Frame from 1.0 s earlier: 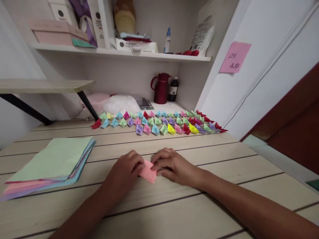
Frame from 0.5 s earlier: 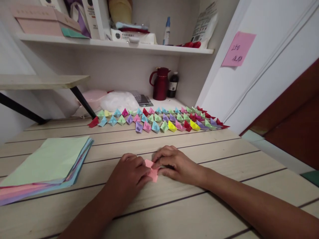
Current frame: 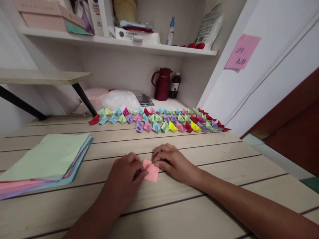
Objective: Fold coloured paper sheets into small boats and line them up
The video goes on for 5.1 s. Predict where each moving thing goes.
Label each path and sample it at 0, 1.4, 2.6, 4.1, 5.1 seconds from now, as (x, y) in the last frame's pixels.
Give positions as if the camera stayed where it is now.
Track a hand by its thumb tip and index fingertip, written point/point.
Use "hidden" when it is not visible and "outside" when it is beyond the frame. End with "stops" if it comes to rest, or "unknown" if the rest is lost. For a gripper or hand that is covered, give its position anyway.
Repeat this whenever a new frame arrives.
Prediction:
pink origami paper: (151, 171) (149, 170) (142, 162) (149, 159) (142, 158)
left hand: (144, 172)/(143, 177) (139, 166)/(139, 161) (139, 160)/(139, 168) (134, 160)/(143, 160) (138, 162)/(138, 165)
right hand: (155, 164)/(154, 166) (149, 164)/(144, 154) (146, 158)/(150, 157) (150, 157)/(146, 152) (146, 161)/(146, 162)

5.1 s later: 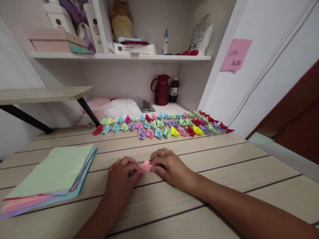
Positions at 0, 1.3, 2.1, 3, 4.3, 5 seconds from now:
pink origami paper: (147, 167) (147, 167) (149, 169) (149, 167) (151, 158) (150, 157)
left hand: (143, 171)/(143, 174) (140, 169)/(138, 171) (139, 167)/(136, 160) (146, 168)/(147, 170) (142, 163)/(145, 163) (140, 164)/(144, 164)
right hand: (151, 170)/(151, 170) (153, 164)/(148, 168) (149, 169)/(148, 164) (149, 167)/(154, 165) (150, 165)/(152, 153) (154, 159)/(150, 155)

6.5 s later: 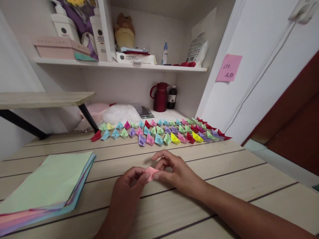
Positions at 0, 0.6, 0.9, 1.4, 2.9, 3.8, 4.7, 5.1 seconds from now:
pink origami paper: (152, 173) (149, 179) (148, 183) (142, 179) (152, 183) (149, 184) (151, 178) (151, 175)
left hand: (150, 173)/(150, 178) (150, 172)/(152, 175) (151, 172)/(150, 184) (140, 171)/(143, 183) (153, 177)/(148, 192) (147, 171)/(151, 191) (154, 179)/(155, 166) (160, 181)/(148, 156)
right hand: (154, 176)/(154, 166) (151, 178)/(155, 181) (150, 176)/(159, 181) (162, 165)/(156, 153) (158, 183)/(151, 170) (155, 180)/(152, 181) (156, 179)/(153, 175) (158, 175)/(155, 176)

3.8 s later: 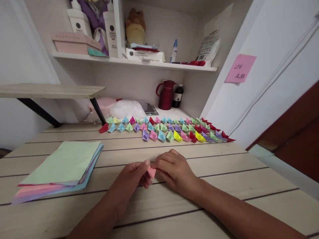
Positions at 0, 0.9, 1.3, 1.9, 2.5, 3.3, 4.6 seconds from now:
pink origami paper: (151, 172) (153, 168) (154, 166) (154, 174) (151, 170) (153, 159) (153, 163)
left hand: (150, 161)/(152, 178) (156, 169)/(157, 158) (161, 171)/(151, 149) (155, 166)/(154, 166) (152, 163)/(149, 162) (153, 161)/(149, 163) (151, 165)/(152, 169)
right hand: (157, 169)/(154, 171) (157, 169)/(155, 165) (160, 166)/(157, 167) (153, 168)/(155, 162) (154, 162)/(151, 158) (155, 161)/(159, 165) (160, 162)/(159, 151)

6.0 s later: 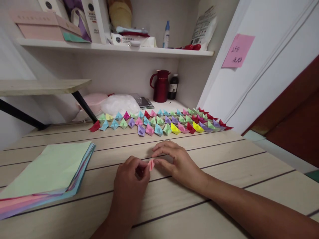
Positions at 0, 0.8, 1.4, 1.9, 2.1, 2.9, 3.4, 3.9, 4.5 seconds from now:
pink origami paper: (151, 165) (152, 168) (147, 167) (153, 169) (153, 169) (153, 169) (152, 172) (155, 170) (156, 167)
right hand: (156, 161)/(152, 159) (156, 167)/(154, 167) (160, 161)/(158, 164) (155, 166)/(153, 166) (157, 167)/(156, 168) (159, 164)/(159, 165) (159, 168)/(158, 168) (156, 176)/(156, 168) (157, 173)/(146, 160)

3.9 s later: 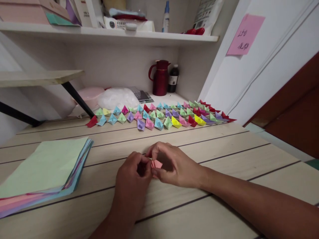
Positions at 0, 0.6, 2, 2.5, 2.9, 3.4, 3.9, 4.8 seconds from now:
left hand: (148, 165)/(149, 168) (150, 164)/(152, 168) (152, 164)/(154, 169) (151, 164)/(150, 164) (151, 164)/(153, 169) (151, 164)/(158, 155) (154, 167)/(155, 166) (151, 167)/(155, 164)
right hand: (157, 171)/(156, 163) (158, 168)/(146, 155) (162, 166)/(144, 154) (162, 160)/(155, 159) (163, 162)/(157, 162) (157, 157)/(158, 162) (160, 162)/(156, 160) (166, 159)/(162, 161)

